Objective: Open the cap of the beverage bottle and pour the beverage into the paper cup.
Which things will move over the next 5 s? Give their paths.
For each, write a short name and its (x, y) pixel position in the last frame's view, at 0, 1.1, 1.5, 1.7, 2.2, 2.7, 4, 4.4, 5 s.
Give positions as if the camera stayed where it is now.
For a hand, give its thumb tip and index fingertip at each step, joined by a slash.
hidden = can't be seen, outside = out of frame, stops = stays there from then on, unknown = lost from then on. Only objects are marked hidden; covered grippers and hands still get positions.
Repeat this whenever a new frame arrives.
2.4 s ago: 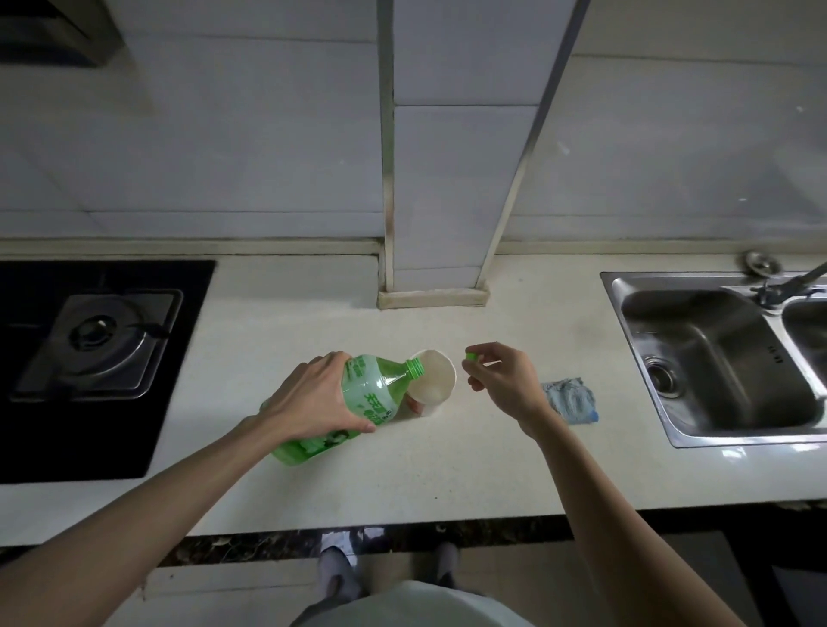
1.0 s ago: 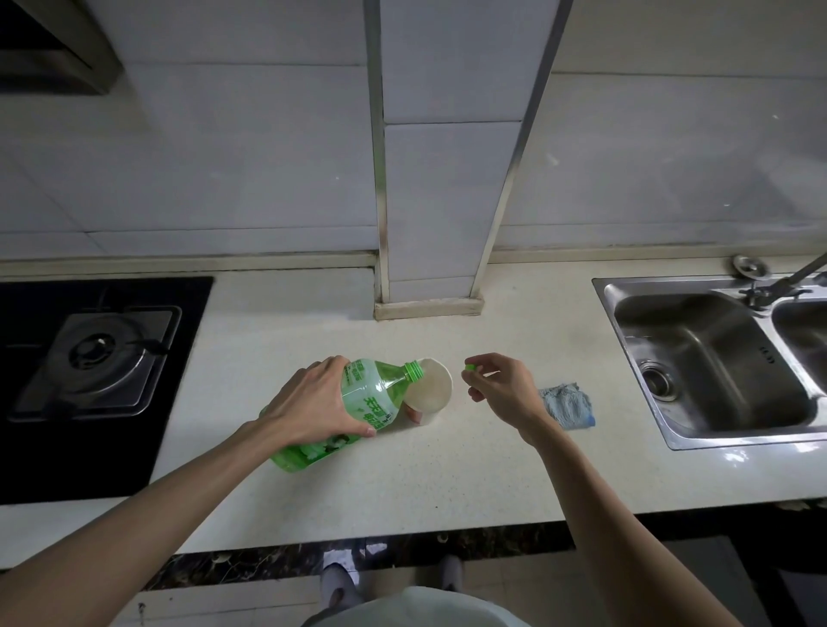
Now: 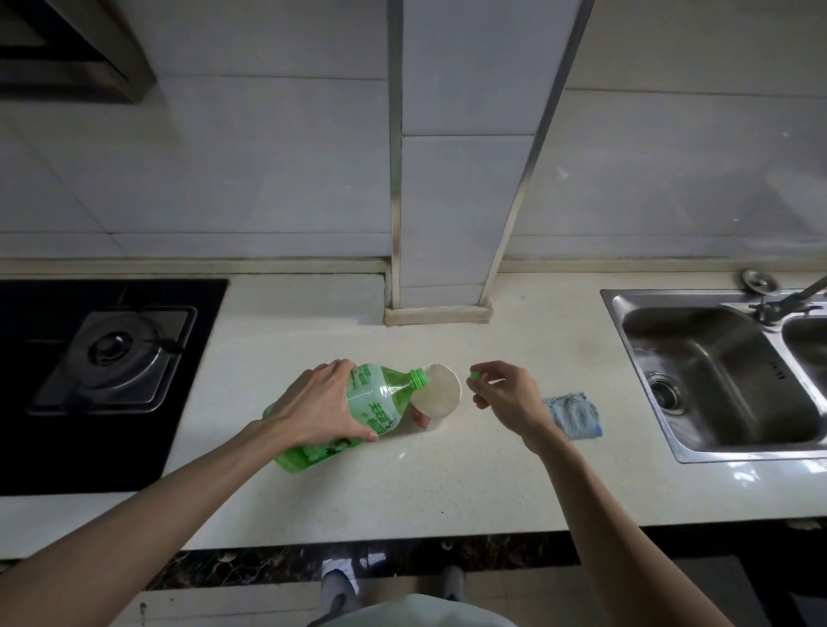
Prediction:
green beverage bottle: (346, 416) (346, 417) (343, 415) (342, 414) (341, 415) (341, 418) (341, 414) (338, 411) (357, 367)
green bottle cap: (476, 376) (483, 385) (482, 383) (481, 382) (479, 384) (483, 393) (487, 392) (486, 389) (456, 316)
left hand: (381, 435)/(357, 376) (384, 437)/(358, 376) (383, 434)/(356, 371) (380, 433)/(355, 369) (380, 437)/(352, 372) (378, 440)/(351, 374) (379, 435)/(351, 369) (377, 433)/(349, 368) (385, 397)/(357, 327)
right hand: (471, 378)/(472, 371) (480, 387)/(480, 380) (478, 385)/(479, 378) (478, 384)/(479, 377) (477, 387)/(477, 380) (480, 394)/(480, 387) (483, 396)/(483, 389) (482, 393)/(482, 386) (454, 330)/(451, 305)

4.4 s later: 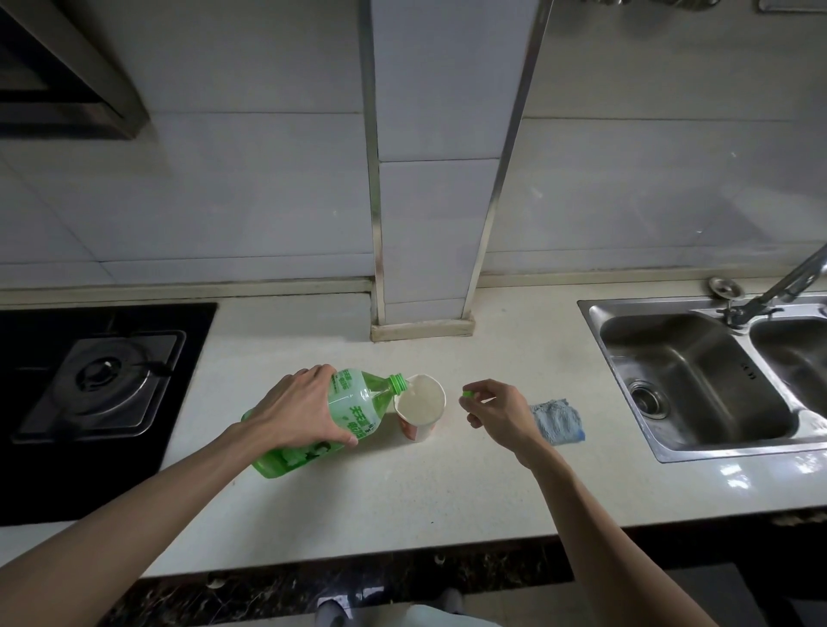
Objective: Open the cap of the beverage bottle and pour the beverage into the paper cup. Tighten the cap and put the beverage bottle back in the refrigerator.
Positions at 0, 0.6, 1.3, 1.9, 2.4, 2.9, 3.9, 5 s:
green beverage bottle: (326, 421) (342, 376) (285, 390) (213, 411) (181, 416) (176, 422) (335, 392) (328, 397)
green bottle cap: (468, 396) (434, 324) (341, 333) (258, 323) (221, 332) (225, 352) (373, 302) hidden
left hand: (363, 441)/(336, 380) (370, 403)/(342, 339) (311, 416)/(292, 342) (230, 431)/(234, 368) (204, 437)/(207, 362) (199, 446)/(201, 369) (368, 409)/(322, 346) (353, 408)/(333, 350)
right hand: (464, 399)/(464, 393) (432, 336)/(429, 314) (352, 344)/(325, 324) (252, 337)/(250, 318) (189, 326)/(226, 316) (181, 328)/(259, 343) (339, 285)/(391, 298) (342, 261)/(398, 281)

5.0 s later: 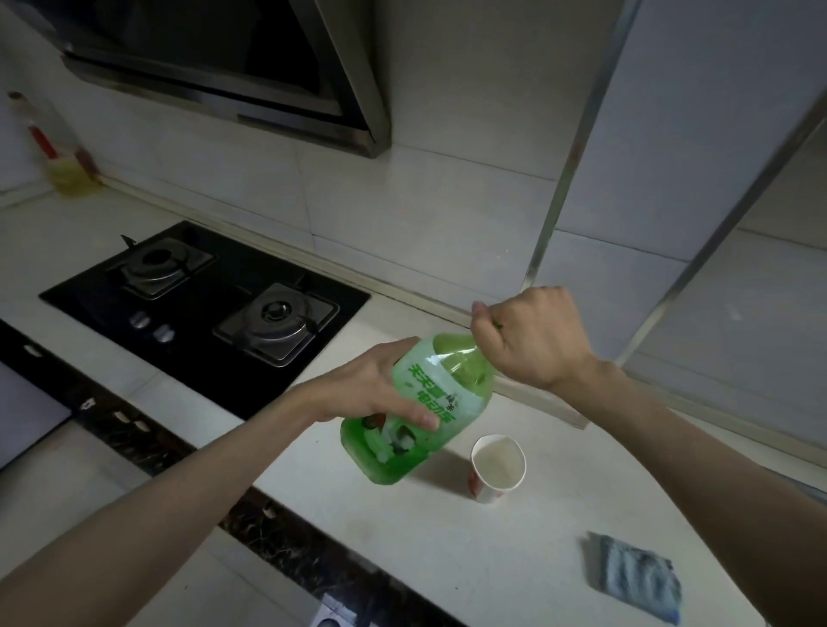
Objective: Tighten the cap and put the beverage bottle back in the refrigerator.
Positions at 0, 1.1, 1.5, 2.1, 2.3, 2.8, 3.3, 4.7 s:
green beverage bottle: (419, 407) (300, 444) (35, 456) outside outside outside outside outside
green bottle cap: hidden hidden (24, 326) outside outside outside outside outside
left hand: (434, 428)/(441, 371) (338, 462)/(292, 396) (82, 451)/(6, 406) outside outside outside outside outside
right hand: (481, 301)/(522, 338) (334, 348)/(367, 377) (71, 317)/(85, 359) outside outside outside outside outside

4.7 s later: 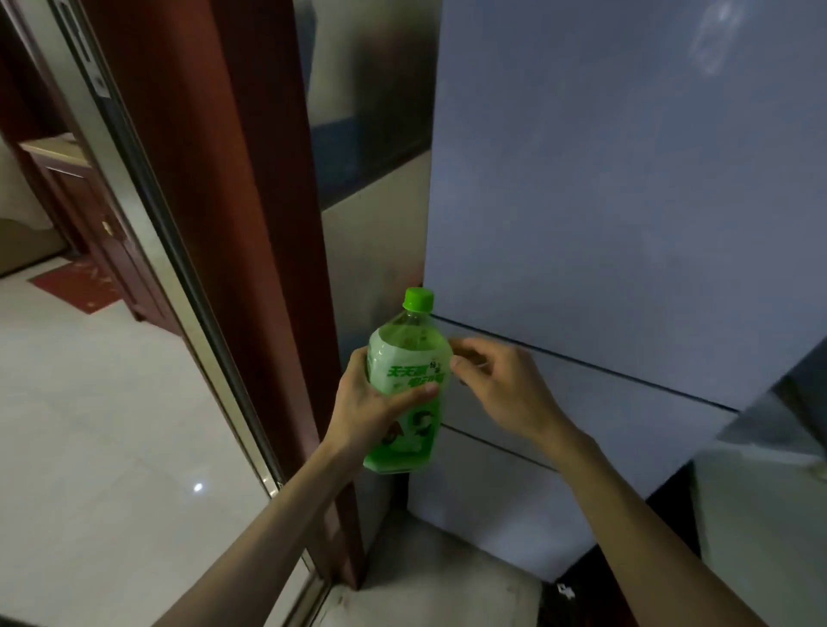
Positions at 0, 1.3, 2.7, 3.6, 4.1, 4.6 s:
green beverage bottle: (406, 390) (396, 326) (359, 518) (560, 459) (759, 443) (763, 460)
green bottle cap: (419, 300) (399, 255) (362, 393) (615, 288) outside outside
pale upper refrigerator door: (620, 181) (576, 189) (631, 310) outside outside outside
left hand: (439, 390)/(393, 353) (429, 317)/(386, 304) (409, 521)/(349, 454) (641, 499)/(543, 375) outside/(718, 374) outside/(714, 393)
right hand: (452, 355)/(440, 347) (419, 288)/(432, 304) (472, 557)/(494, 572) outside/(636, 604) outside/(658, 623) outside

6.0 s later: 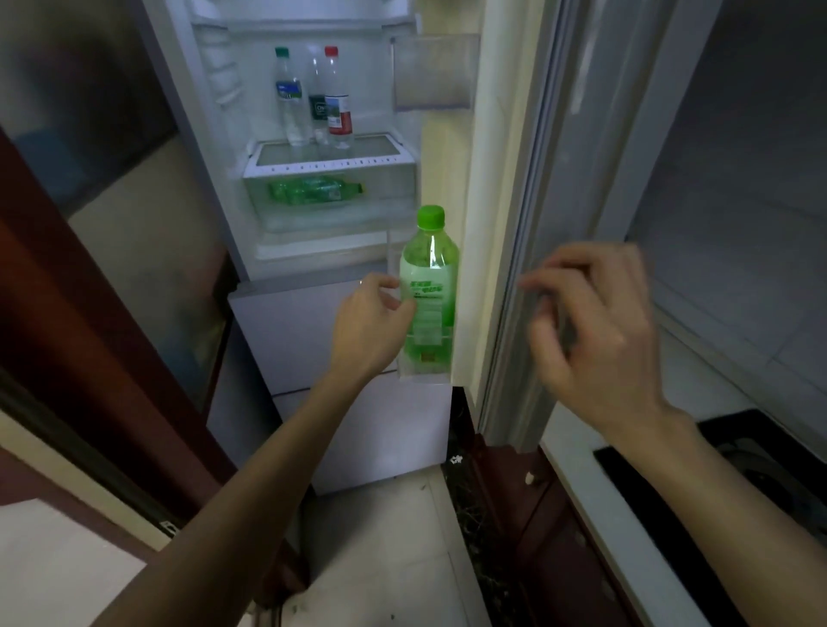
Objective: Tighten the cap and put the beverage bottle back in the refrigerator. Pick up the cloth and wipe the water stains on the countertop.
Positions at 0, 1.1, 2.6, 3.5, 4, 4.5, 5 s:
pale upper refrigerator door: (536, 200) (364, 184) (319, 139) (313, 128) (313, 128) (313, 128) hidden
left hand: (416, 293)/(403, 289) (308, 366)/(298, 340) (257, 272)/(231, 253) (348, 241)/(345, 246) (440, 293)/(437, 295) (613, 412)/(603, 397) outside
right hand: (555, 294)/(541, 278) (332, 297)/(320, 241) (285, 228)/(267, 198) (402, 236)/(400, 227) (520, 329)/(530, 326) (715, 479)/(726, 479) outside

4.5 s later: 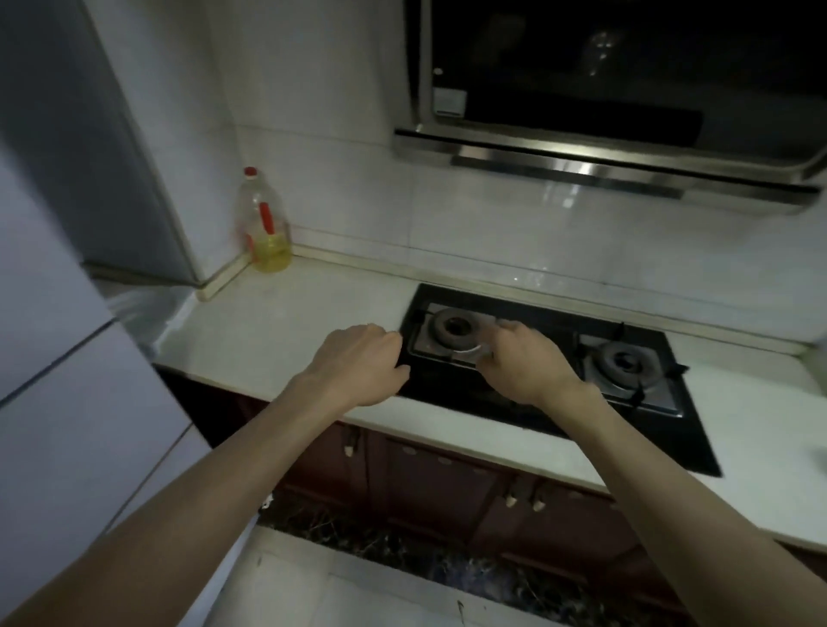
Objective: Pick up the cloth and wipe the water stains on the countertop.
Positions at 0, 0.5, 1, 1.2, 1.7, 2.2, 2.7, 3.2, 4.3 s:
left hand: (409, 358)/(389, 352) (688, 372)/(662, 368) outside outside outside outside outside outside outside
right hand: (482, 349)/(482, 344) (755, 394)/(744, 379) outside outside outside outside outside outside outside

